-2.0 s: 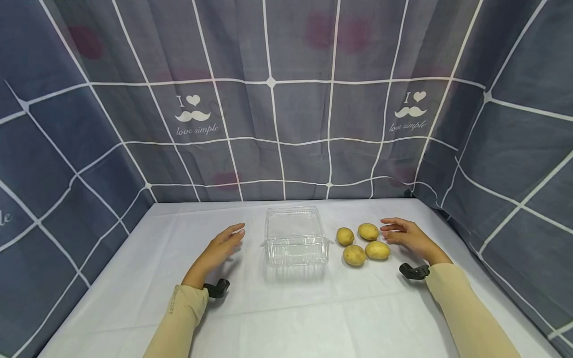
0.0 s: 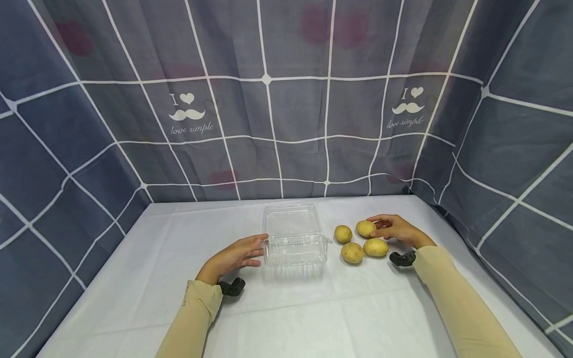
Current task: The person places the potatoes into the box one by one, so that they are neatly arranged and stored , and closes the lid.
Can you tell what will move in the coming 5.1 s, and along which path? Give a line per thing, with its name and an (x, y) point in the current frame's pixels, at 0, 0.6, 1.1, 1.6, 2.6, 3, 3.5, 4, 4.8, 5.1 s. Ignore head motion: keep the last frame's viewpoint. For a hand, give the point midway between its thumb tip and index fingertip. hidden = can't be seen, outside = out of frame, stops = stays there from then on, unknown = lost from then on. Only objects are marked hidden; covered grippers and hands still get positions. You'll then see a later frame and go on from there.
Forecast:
yellow potato: (365, 229) (367, 227) (370, 228) (370, 224) (370, 220) (364, 221) (356, 222) (349, 224) (337, 230) (333, 231)
left hand: (262, 240) (263, 247) stops
right hand: (370, 229) (370, 227) (374, 228) (375, 225) (374, 221) (368, 222) (361, 222) (353, 225) (340, 232) (337, 232)

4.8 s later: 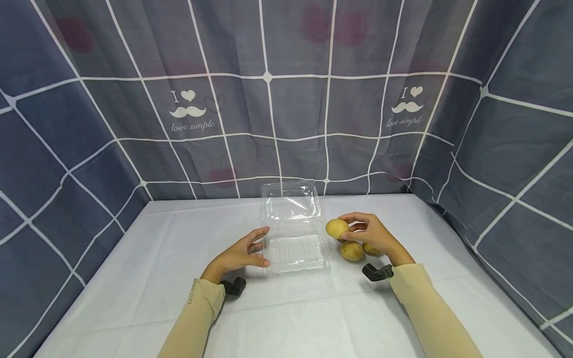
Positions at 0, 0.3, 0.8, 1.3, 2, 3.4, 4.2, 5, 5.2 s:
yellow potato: (337, 228) (333, 229) (327, 229) (320, 231) (309, 233) (289, 242) (282, 252) stops
right hand: (340, 229) (336, 230) (330, 230) (322, 232) (312, 234) (290, 244) (282, 253) stops

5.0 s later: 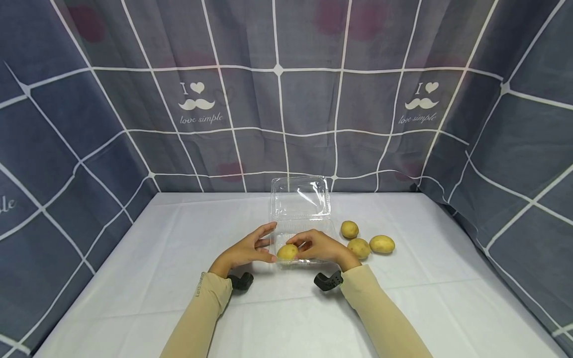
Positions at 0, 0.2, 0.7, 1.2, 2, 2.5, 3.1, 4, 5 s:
right hand: (288, 254) (288, 254) (288, 253) (292, 244) (311, 231) (326, 224) (346, 220) (370, 219) (385, 229)

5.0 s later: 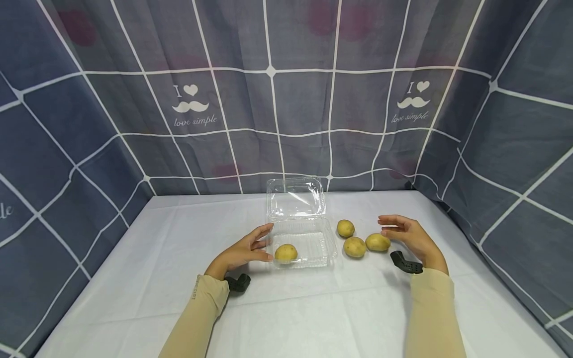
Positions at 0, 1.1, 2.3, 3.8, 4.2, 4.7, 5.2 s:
oblong yellow potato: (378, 243) (378, 242) (379, 238) (358, 223) (353, 223) (345, 222) (337, 221)
right hand: (380, 227) (379, 241) (380, 238) (360, 224) (355, 223) (347, 224) (339, 222)

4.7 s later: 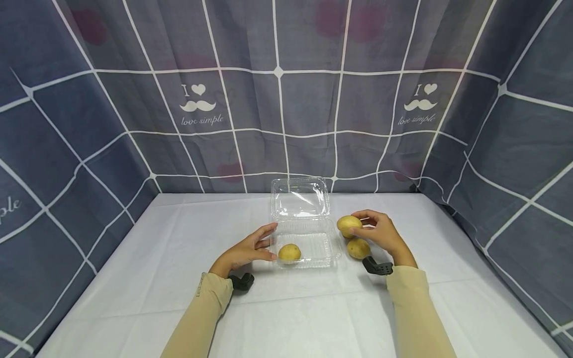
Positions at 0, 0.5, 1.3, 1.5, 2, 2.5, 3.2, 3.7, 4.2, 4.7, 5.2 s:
oblong yellow potato: (349, 224) (342, 223) (327, 224) (324, 225) (316, 226) (306, 228) (299, 231) (298, 232) (294, 231) (291, 233) (287, 235)
right hand: (351, 225) (343, 224) (328, 224) (325, 226) (316, 228) (306, 229) (299, 232) (297, 232) (294, 231) (290, 234) (286, 236)

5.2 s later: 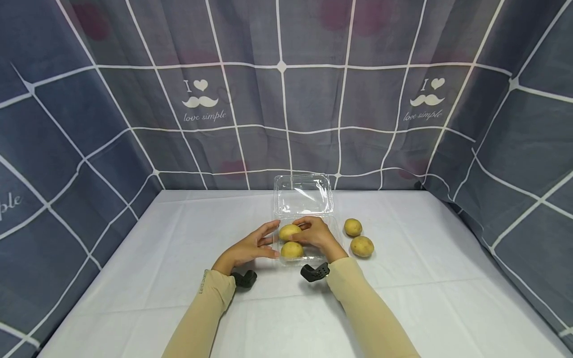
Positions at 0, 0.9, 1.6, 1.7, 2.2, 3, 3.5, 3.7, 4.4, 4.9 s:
right hand: (289, 234) (291, 233) (295, 229) (296, 228) (304, 227) (332, 220) (351, 219) (353, 221) (362, 232) (365, 239)

